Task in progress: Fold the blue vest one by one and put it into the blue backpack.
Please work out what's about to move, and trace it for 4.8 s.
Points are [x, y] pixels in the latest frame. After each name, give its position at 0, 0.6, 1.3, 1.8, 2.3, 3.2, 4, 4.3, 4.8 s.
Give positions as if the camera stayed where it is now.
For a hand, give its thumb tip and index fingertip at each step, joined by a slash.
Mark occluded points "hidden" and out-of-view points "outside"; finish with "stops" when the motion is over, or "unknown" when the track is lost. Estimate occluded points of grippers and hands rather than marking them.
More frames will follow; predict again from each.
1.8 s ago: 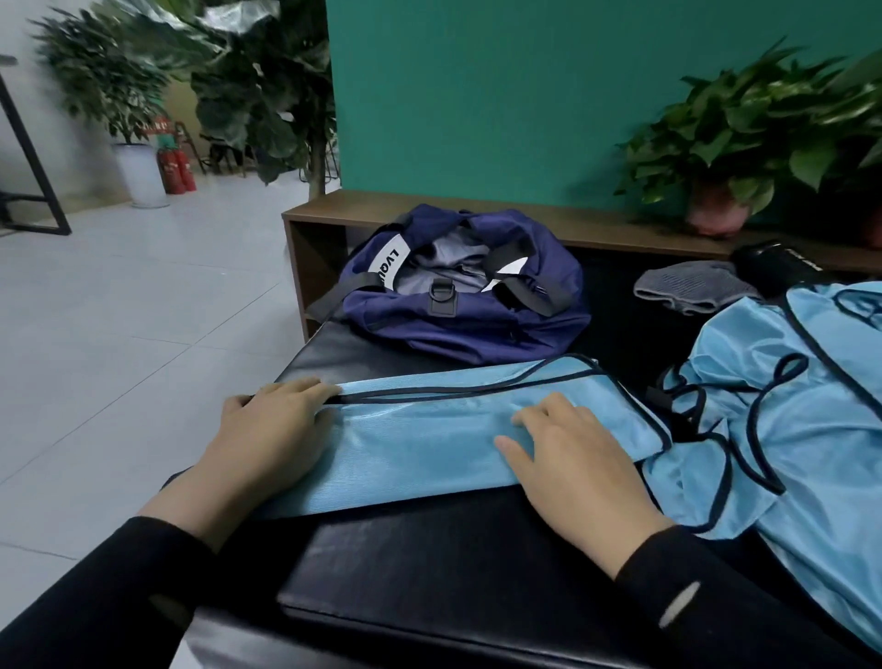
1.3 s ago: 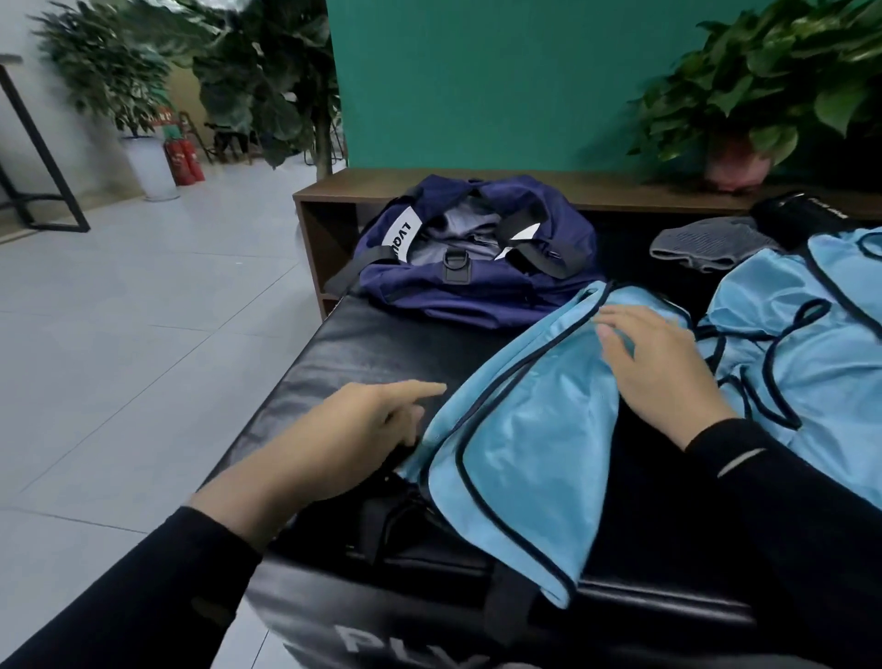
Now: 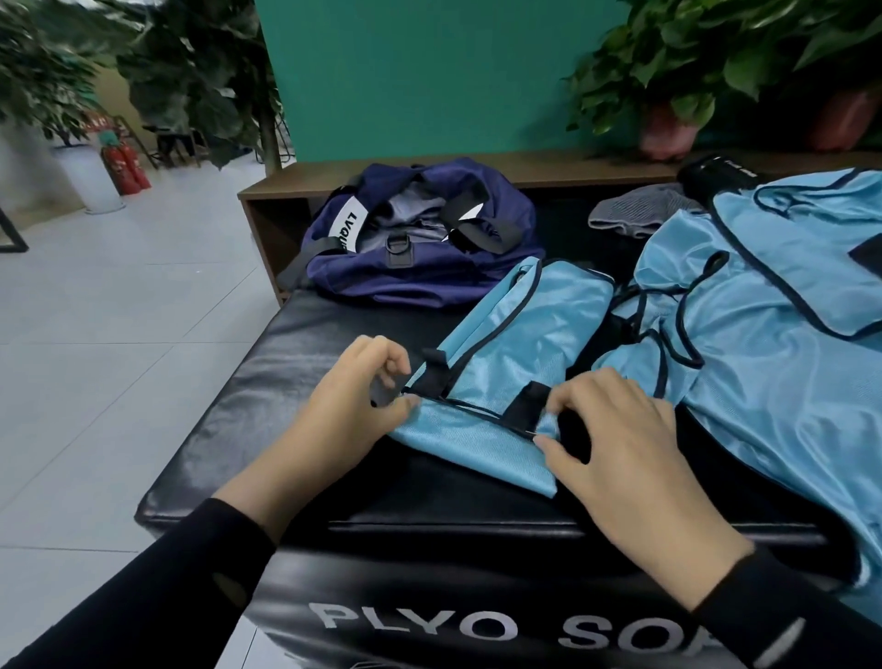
light blue vest with black trim: [507, 372] [510, 365] [509, 386] [512, 382] [508, 391] [491, 381] [490, 383] [491, 383] [490, 409]
left hand: [413, 402]/[405, 384] [426, 446]/[438, 387] [447, 414]/[406, 432] [445, 456]/[464, 411] [455, 422]/[460, 433] [464, 452]/[462, 384] [450, 388]/[462, 362] [479, 434]/[479, 375] [445, 402]/[439, 389]
right hand: [536, 440]/[545, 425] [512, 472]/[512, 439] [562, 428]/[574, 427] [542, 484]/[525, 411] [569, 439]/[553, 411] [538, 447]/[515, 387] [524, 381]/[511, 388] [518, 444]/[499, 374] [540, 400]/[528, 369]

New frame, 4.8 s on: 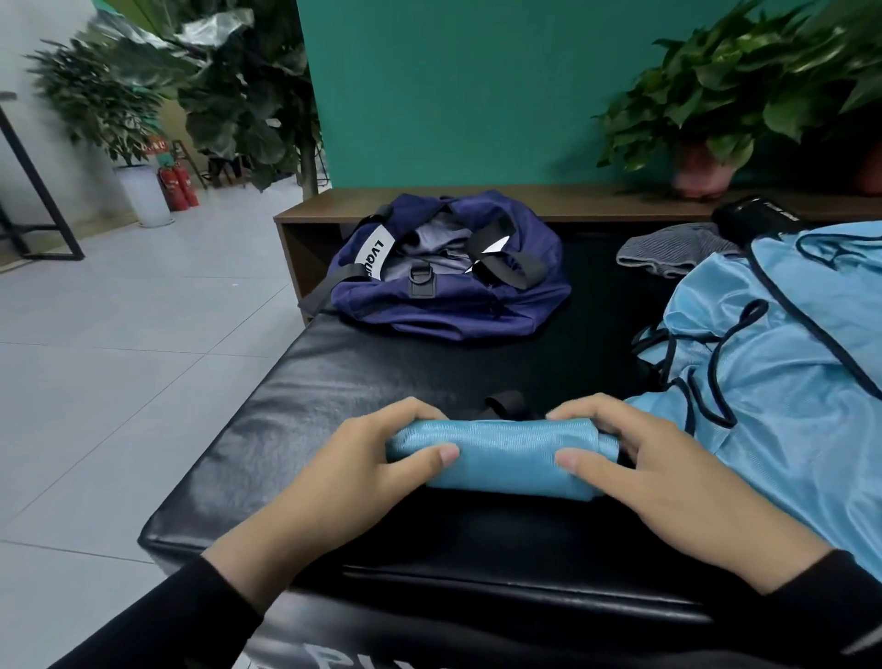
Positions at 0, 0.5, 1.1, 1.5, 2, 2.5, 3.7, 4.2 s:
light blue vest with black trim: [503, 457] [486, 435] [462, 377] [416, 367] [462, 295] [428, 244] [396, 254] hidden
left hand: [457, 445]/[452, 431] [461, 428]/[463, 409] [422, 360]/[446, 390] [401, 342]/[408, 345] [348, 273]/[365, 300] [379, 281]/[373, 263] [357, 235]/[360, 249] [418, 231]/[425, 233]
right hand: [557, 452]/[546, 418] [505, 486]/[492, 412] [485, 423]/[474, 393] [416, 342]/[456, 304] [457, 274]/[450, 284] [421, 234]/[428, 239] [399, 245]/[398, 256] [471, 242]/[448, 248]

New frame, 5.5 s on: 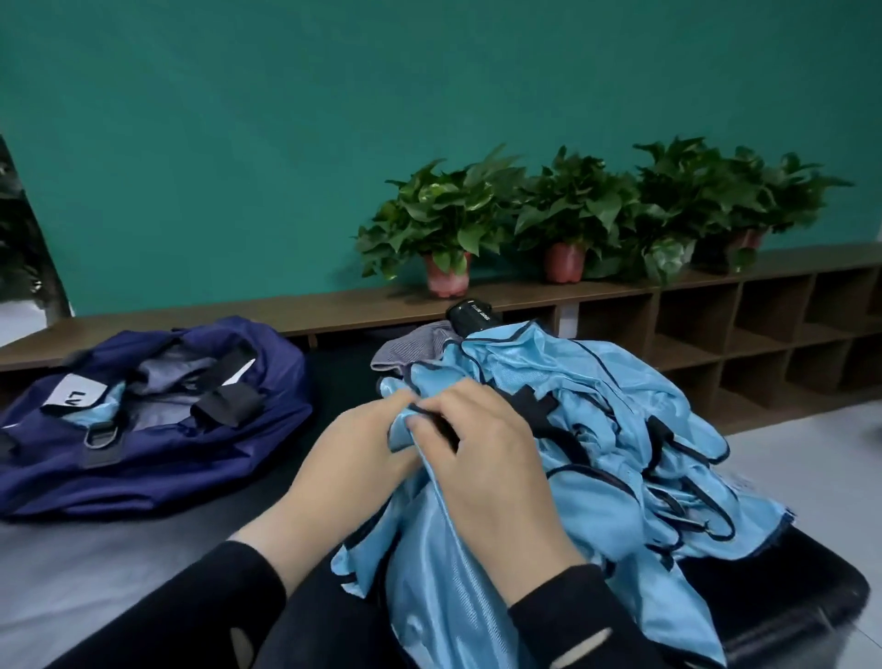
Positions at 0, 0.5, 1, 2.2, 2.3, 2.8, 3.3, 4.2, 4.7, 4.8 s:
light blue vest with black trim: [441, 552] [345, 480] [286, 499] [185, 542] [161, 510] [199, 541] [202, 481] [193, 521] [108, 580] [116, 574]
left hand: [426, 440]/[437, 418] [198, 336]/[207, 356] [261, 585]/[251, 563] outside outside [6, 654]/[10, 581] outside outside [71, 573]/[84, 596] [136, 585]/[103, 614]
right hand: [413, 413]/[415, 422] [448, 437]/[470, 407] [317, 563]/[326, 497] [148, 499]/[129, 508] [129, 414]/[108, 416] [158, 608]/[212, 516] [182, 407]/[171, 417] [66, 437]/[102, 453] [110, 395]/[121, 425] [90, 375]/[107, 414]

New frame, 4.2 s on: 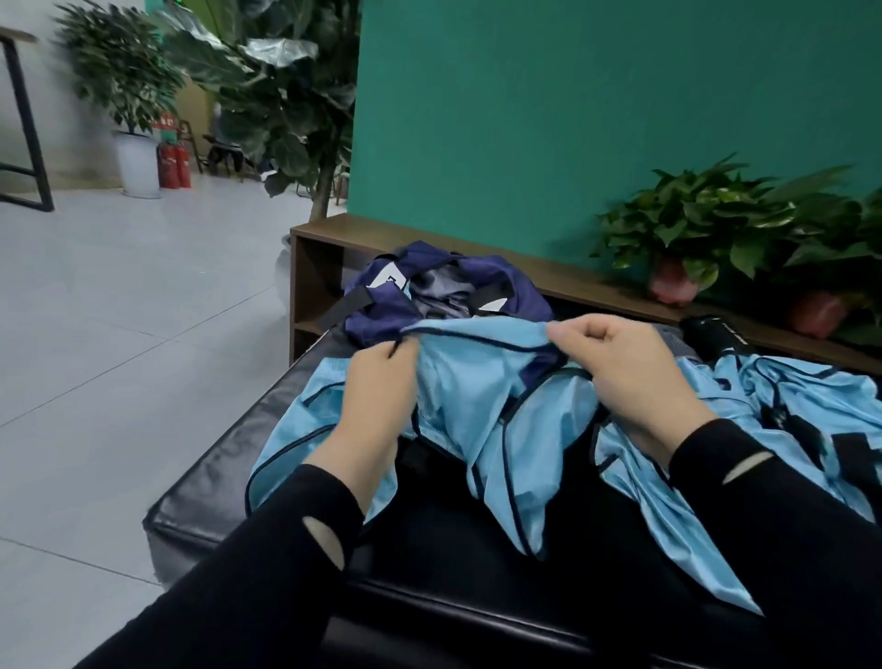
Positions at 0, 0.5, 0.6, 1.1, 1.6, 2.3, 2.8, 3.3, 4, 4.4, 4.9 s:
light blue vest with black trim: [475, 407] [406, 419] [412, 417] [507, 354] [529, 398] [483, 413] [469, 443] [447, 392] [496, 399] [466, 438] [496, 423]
left hand: [412, 334]/[412, 371] [541, 412]/[515, 428] [529, 437]/[506, 445] [438, 227]/[435, 240] [490, 247]/[477, 287] [336, 294]/[335, 323] [390, 306]/[382, 307] [344, 306]/[340, 337] [397, 254]/[407, 264] [395, 414]/[368, 393] [404, 274]/[407, 296]
right hand: [544, 322]/[544, 340] [555, 302]/[549, 325] [560, 284]/[557, 315] [603, 287]/[639, 298] [673, 313]/[663, 318] [584, 364]/[582, 388] [539, 373]/[578, 344] [573, 374]/[572, 388] [658, 351]/[665, 376] [554, 472]/[587, 481] [638, 386]/[632, 406]

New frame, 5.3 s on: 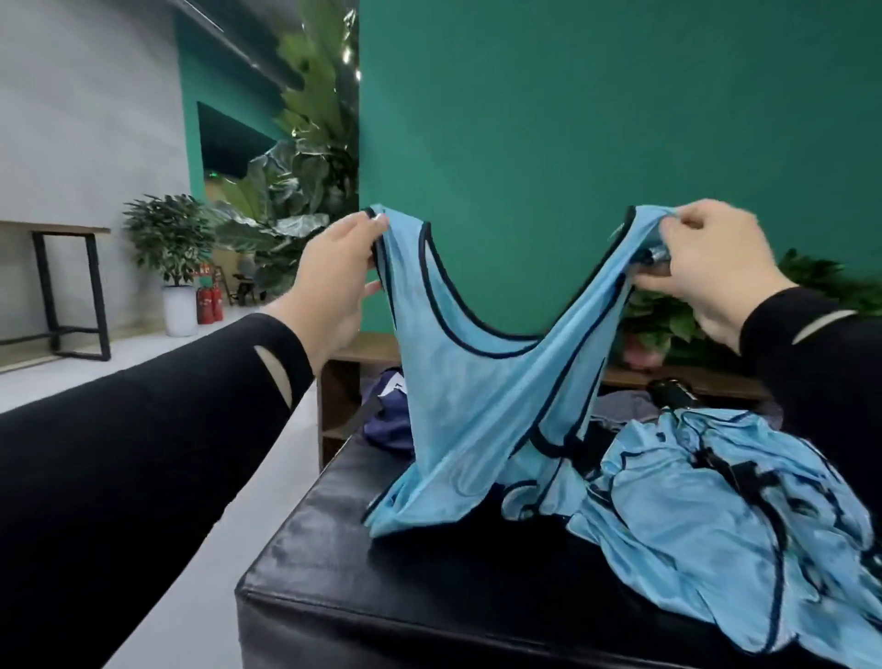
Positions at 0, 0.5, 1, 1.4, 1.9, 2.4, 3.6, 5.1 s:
light blue vest with black trim: [489, 407] [518, 515] [508, 466] [476, 451] [467, 446] [467, 445] [464, 445] [463, 480]
left hand: [389, 224]/[389, 232] [380, 302]/[381, 301] [431, 295]/[432, 289] [460, 425]/[464, 426] [424, 490]/[420, 499] [443, 496]/[436, 487] [467, 503]/[445, 472] [361, 531]/[372, 548]
right hand: [663, 228]/[653, 232] [688, 261]/[670, 280] [586, 286]/[582, 297] [516, 429]/[520, 440] [511, 505]/[512, 521] [537, 447]/[526, 451] [527, 494]/[527, 502] [564, 588]/[561, 579]

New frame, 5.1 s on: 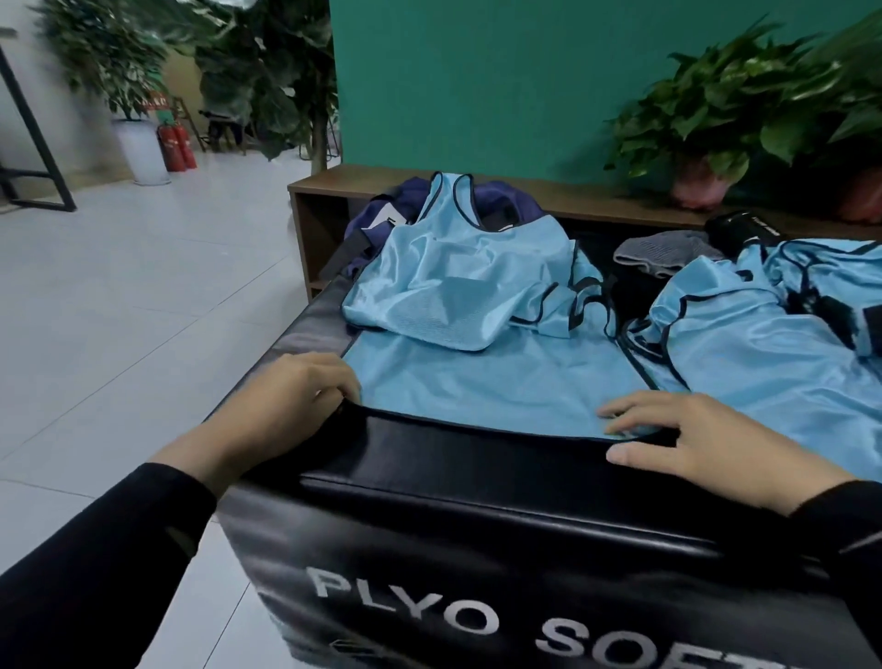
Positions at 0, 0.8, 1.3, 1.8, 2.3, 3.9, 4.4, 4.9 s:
light blue vest with black trim: [475, 324] [469, 317] [486, 314] [503, 315] [484, 320] [545, 330] [530, 115] outside
left hand: [337, 388]/[355, 406] [396, 328]/[404, 336] [433, 324]/[416, 289] [377, 326]/[385, 313] [359, 396]/[365, 390] [290, 185]/[266, 207] outside outside
right hand: [610, 458]/[600, 445] [519, 334]/[521, 338] [574, 286]/[564, 288] [658, 328]/[646, 325] [613, 449]/[606, 424] [804, 253]/[842, 286] outside outside

